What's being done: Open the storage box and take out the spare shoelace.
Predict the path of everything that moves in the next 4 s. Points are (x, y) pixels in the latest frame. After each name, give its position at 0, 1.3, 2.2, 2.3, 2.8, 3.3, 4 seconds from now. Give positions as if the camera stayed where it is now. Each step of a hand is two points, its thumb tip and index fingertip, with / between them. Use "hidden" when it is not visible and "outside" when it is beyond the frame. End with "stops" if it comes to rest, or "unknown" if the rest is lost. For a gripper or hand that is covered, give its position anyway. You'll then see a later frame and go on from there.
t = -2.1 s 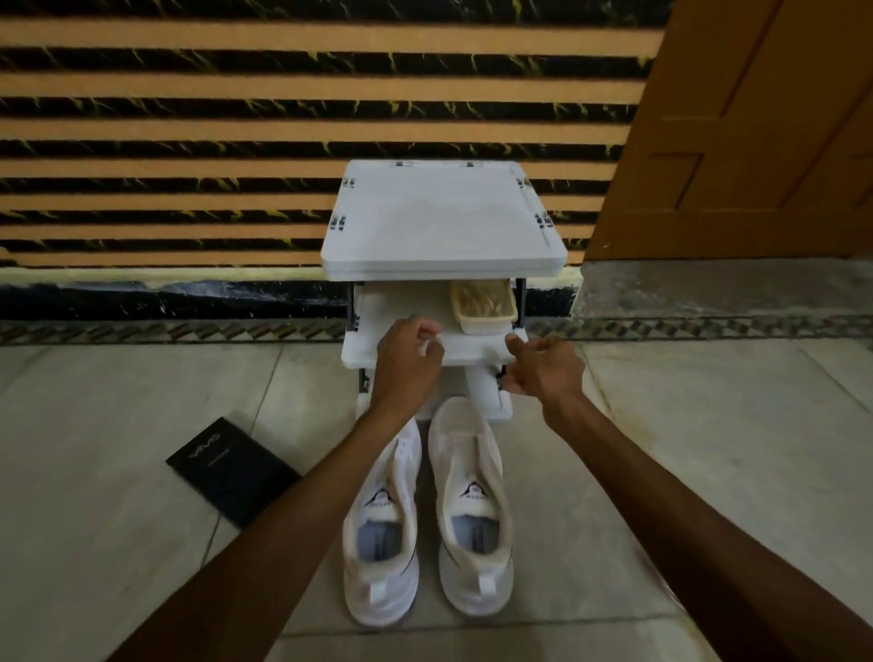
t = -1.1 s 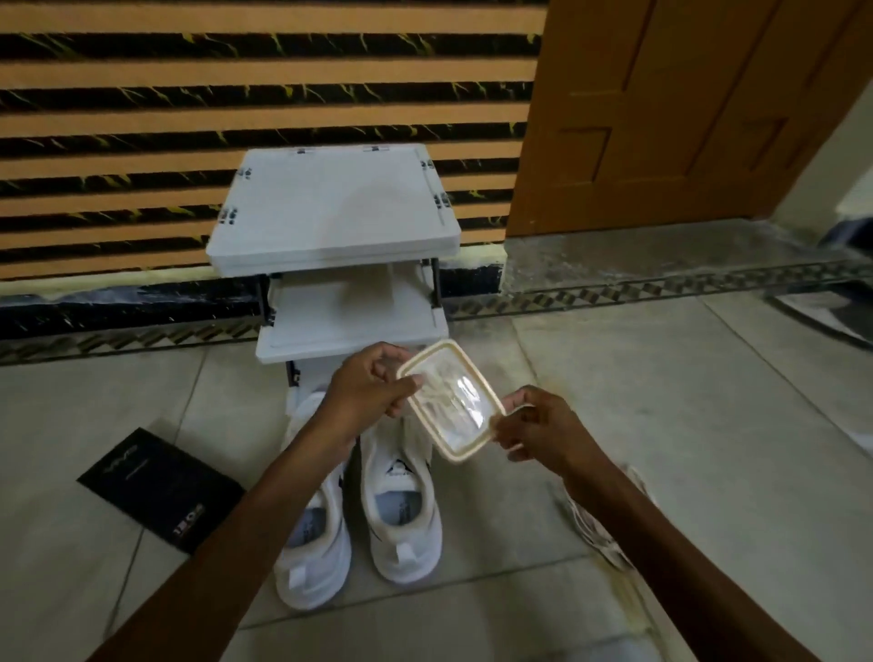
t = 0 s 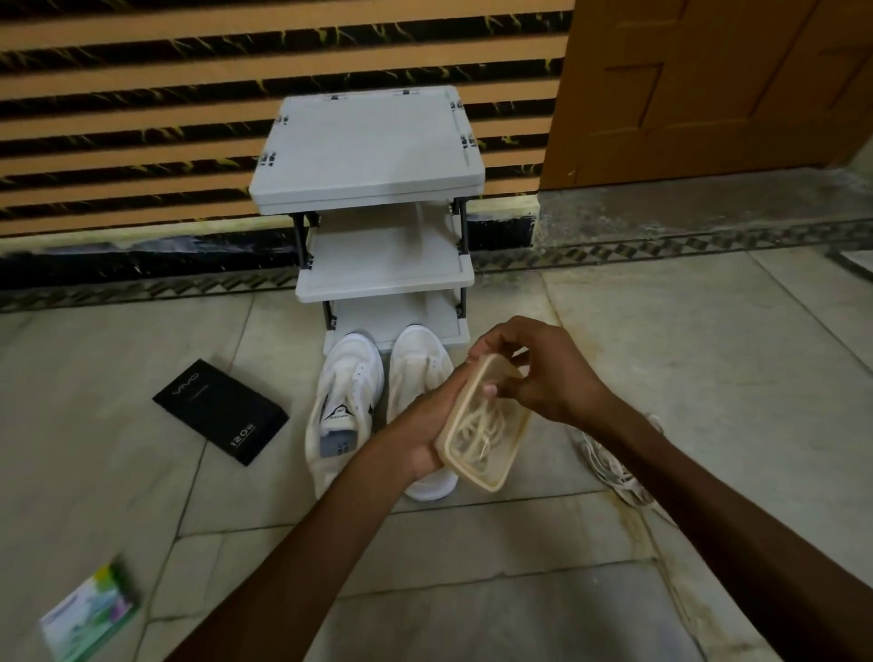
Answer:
small white plastic box: (480, 423) (443, 374) (466, 383) (471, 383) (471, 381) (465, 387) (495, 391)
translucent yellowish lid: (487, 423) (482, 409) (527, 500) stops
white shoelace: (479, 427) (441, 376) (463, 389) (476, 395) (514, 338) (535, 365) (532, 377)
left hand: (493, 368)/(515, 376) (420, 326)/(455, 353) (445, 331)/(480, 358) (456, 333)/(490, 361) (451, 327)/(478, 352) (444, 334)/(462, 357) (476, 330)/(492, 354)
right hand: (481, 394)/(475, 357) (522, 401)/(537, 386) (476, 388)/(486, 343) (467, 424)/(464, 355) (505, 364)/(510, 351) (535, 385)/(551, 360) (594, 457)/(596, 448)

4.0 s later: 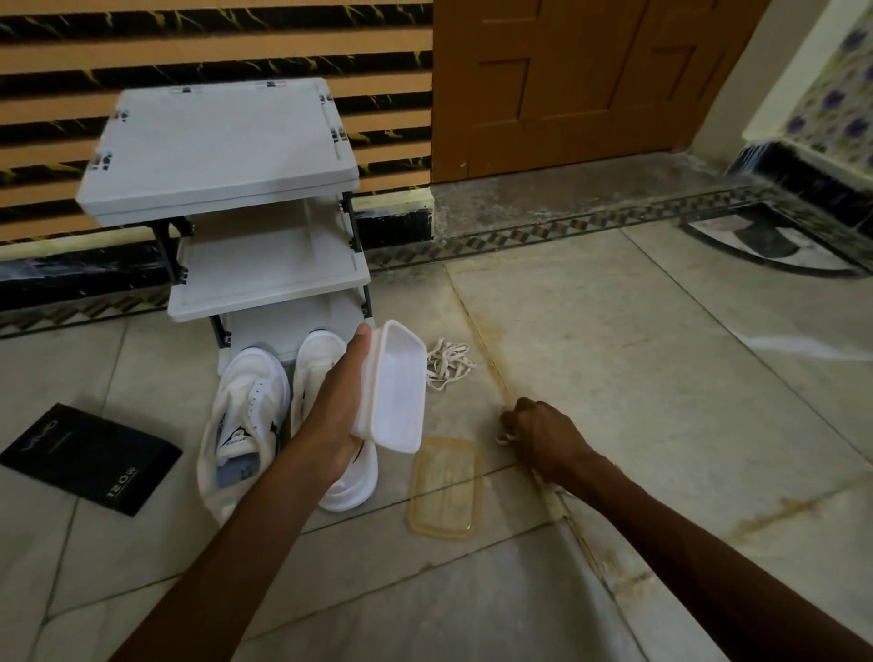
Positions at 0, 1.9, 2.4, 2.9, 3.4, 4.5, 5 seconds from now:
small white plastic box: (393, 386) (348, 387) (340, 377) (353, 382) (351, 380) (356, 389) (339, 386)
translucent yellowish lid: (445, 487) (445, 487) (445, 487) (445, 487) (445, 487) hidden (354, 363)
bunch of off-white shoelaces: (510, 434) (107, 451) (213, 406) (157, 425) (155, 412) (279, 423) (252, 414)
left hand: (366, 328)/(390, 349) (319, 366)/(356, 350) (302, 348)/(357, 342) (320, 350)/(370, 347) (314, 350)/(361, 348) (313, 359)/(360, 353) (303, 356)/(351, 349)
right hand: (505, 433)/(506, 424) (349, 383)/(328, 391) (367, 395)/(378, 369) (359, 349)/(353, 359) (351, 348)/(348, 344) (438, 439)/(442, 419) (372, 375)/(361, 344)

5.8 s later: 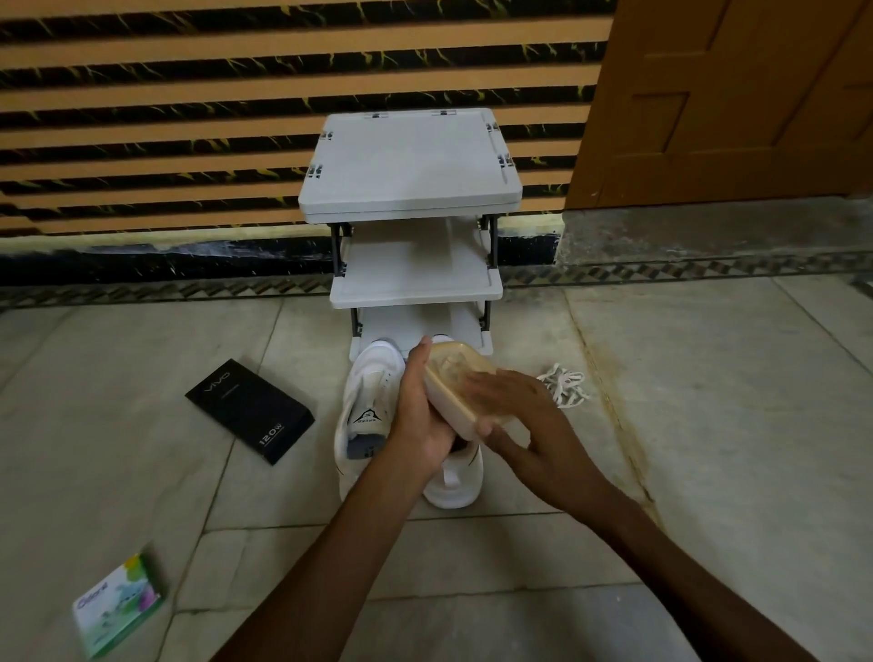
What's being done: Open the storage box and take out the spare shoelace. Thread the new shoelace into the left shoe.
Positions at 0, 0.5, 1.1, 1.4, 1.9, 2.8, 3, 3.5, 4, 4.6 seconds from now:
small white plastic box: (457, 393) (498, 392) (475, 359) (476, 270) (457, 248) stops
translucent yellowish lid: (467, 381) (499, 389) (474, 354) (476, 265) (455, 239) stops
white shoelace: (562, 386) (562, 386) (562, 386) (562, 386) (562, 386) (547, 407) (580, 439) (612, 451) (606, 448) (588, 408)
bunch of off-white shoelaces: (488, 390) (498, 390) (473, 358) (477, 271) hidden hidden hidden hidden hidden hidden
left hand: (433, 338)/(468, 354) (456, 318)/(467, 346) (426, 281)/(439, 316) (411, 289)/(418, 290) (409, 297)/(415, 293) (503, 370)/(514, 369) (536, 412)/(544, 411) (603, 414)/(590, 450) (549, 383)/(570, 390) (581, 399)/(590, 424)
right hand: (481, 418)/(475, 376) (569, 343)/(525, 374) (513, 327)/(510, 349) (516, 289)/(505, 301) (480, 253)/(470, 258) (553, 410)/(554, 397) (581, 436)/(592, 450) (603, 457)/(606, 451) (618, 454)/(631, 455) (588, 412)/(583, 420)

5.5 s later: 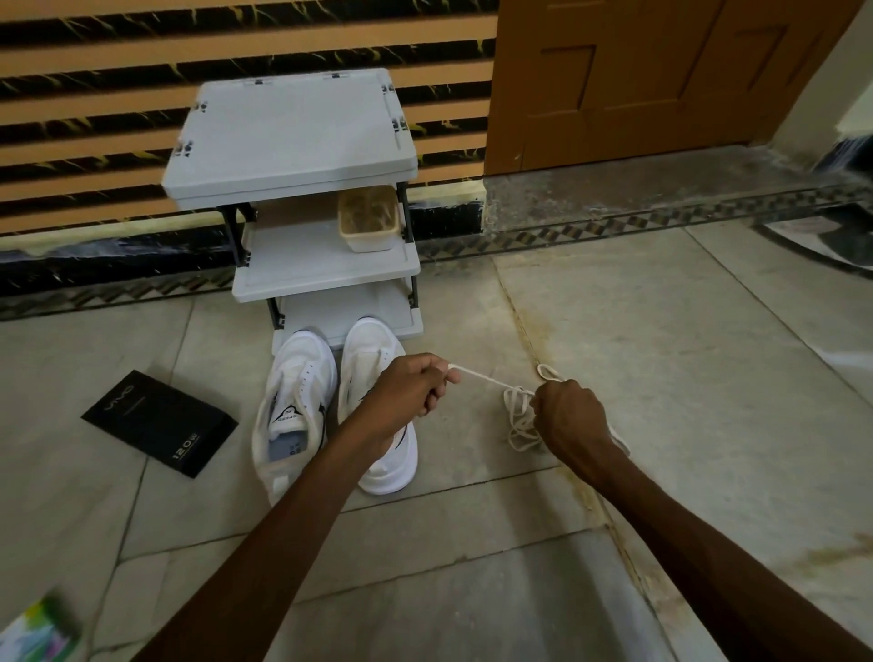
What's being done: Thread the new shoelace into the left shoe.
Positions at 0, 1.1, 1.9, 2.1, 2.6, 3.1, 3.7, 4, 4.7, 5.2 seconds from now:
white shoelace: (498, 384) (424, 390) (438, 385) (440, 371) (444, 357) (434, 357) (449, 335) (436, 368) (449, 326) (439, 382)
left hand: (440, 367)/(458, 382) (418, 374)/(418, 383) (396, 360)/(415, 345) (455, 372)/(455, 359) (399, 339)/(410, 341) (440, 351)/(444, 335) (403, 300)/(409, 302) (436, 342)/(446, 313) (396, 298)/(403, 306) (456, 347)/(461, 332)
right hand: (544, 401)/(544, 410) (427, 388)/(425, 394) (469, 379)/(464, 391) (452, 368)/(450, 382) (507, 394)/(503, 399) (457, 356)/(451, 363) (516, 382)/(516, 394) (475, 345)/(470, 353) (522, 379)/(518, 387) (458, 351)/(464, 372)

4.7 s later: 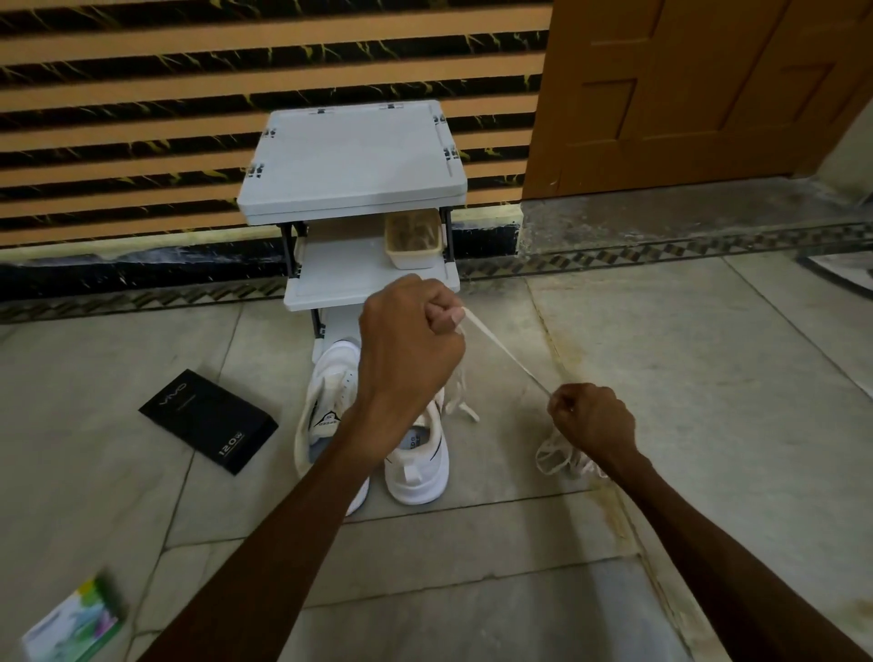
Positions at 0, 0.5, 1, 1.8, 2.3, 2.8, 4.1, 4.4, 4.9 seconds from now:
white shoelace: (496, 344) (485, 397) (487, 365) (473, 411) (466, 410) (471, 406) (461, 412) (460, 415) (460, 370)
left hand: (445, 315)/(453, 323) (497, 365)/(502, 350) (451, 356)/(462, 358) (480, 367)/(484, 366) (475, 364)/(474, 361) (472, 356)/(485, 351) (457, 349)/(463, 358) (443, 358)/(449, 359) (375, 320)/(370, 313)
right hand: (557, 400)/(551, 408) (499, 368)/(503, 390) (521, 382)/(513, 395) (488, 372)/(488, 367) (480, 366)/(476, 360) (479, 363)/(479, 360) (476, 367)/(464, 376) (460, 361)/(456, 382) (471, 370)/(472, 402)

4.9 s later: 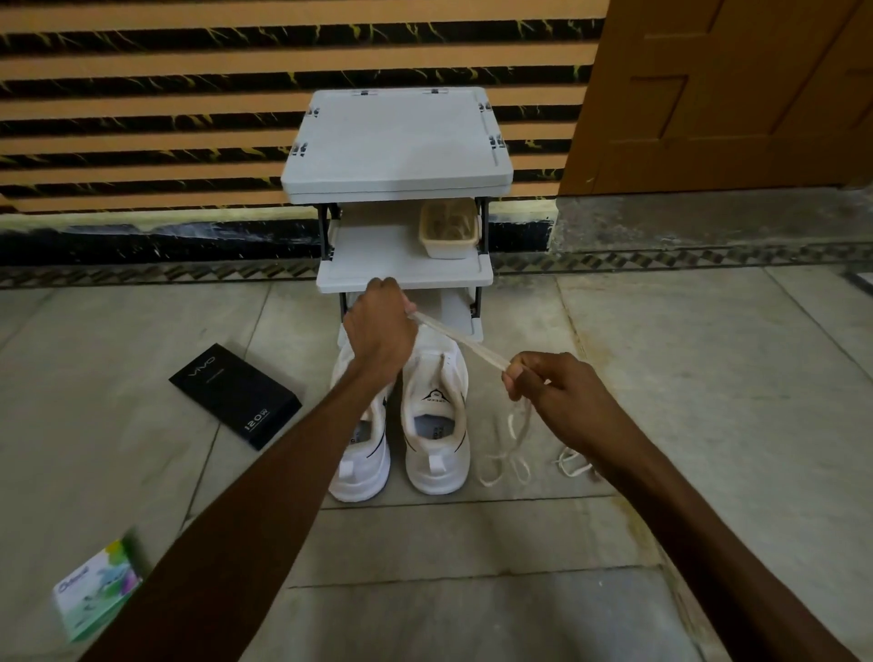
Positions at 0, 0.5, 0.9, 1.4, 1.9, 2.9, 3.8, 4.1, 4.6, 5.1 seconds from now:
white shoelace: (494, 363) (503, 361) (508, 387) (513, 407) (464, 353) (497, 373) (534, 470) (517, 434) (483, 439) (481, 437)
white sneaker: (360, 430) (360, 430) (360, 430) (360, 430) (360, 430) (360, 430) (347, 416) (339, 421) (320, 487) (324, 488)
left hand: (408, 307)/(403, 299) (418, 304)/(428, 307) (483, 367)/(497, 342) (496, 355)/(497, 358) (370, 325)/(359, 320) (426, 312)/(435, 288) (357, 385)/(339, 351) (336, 391)/(336, 383) (346, 431)/(343, 440) (338, 438)/(345, 430)
right hand: (509, 363)/(508, 396) (515, 354)/(510, 385) (514, 361)/(507, 388) (506, 361)/(500, 388) (528, 364)/(520, 399) (524, 317)/(563, 383) (434, 389)/(435, 390) (405, 396)/(402, 398) (359, 427)/(359, 435) (349, 433)/(358, 433)

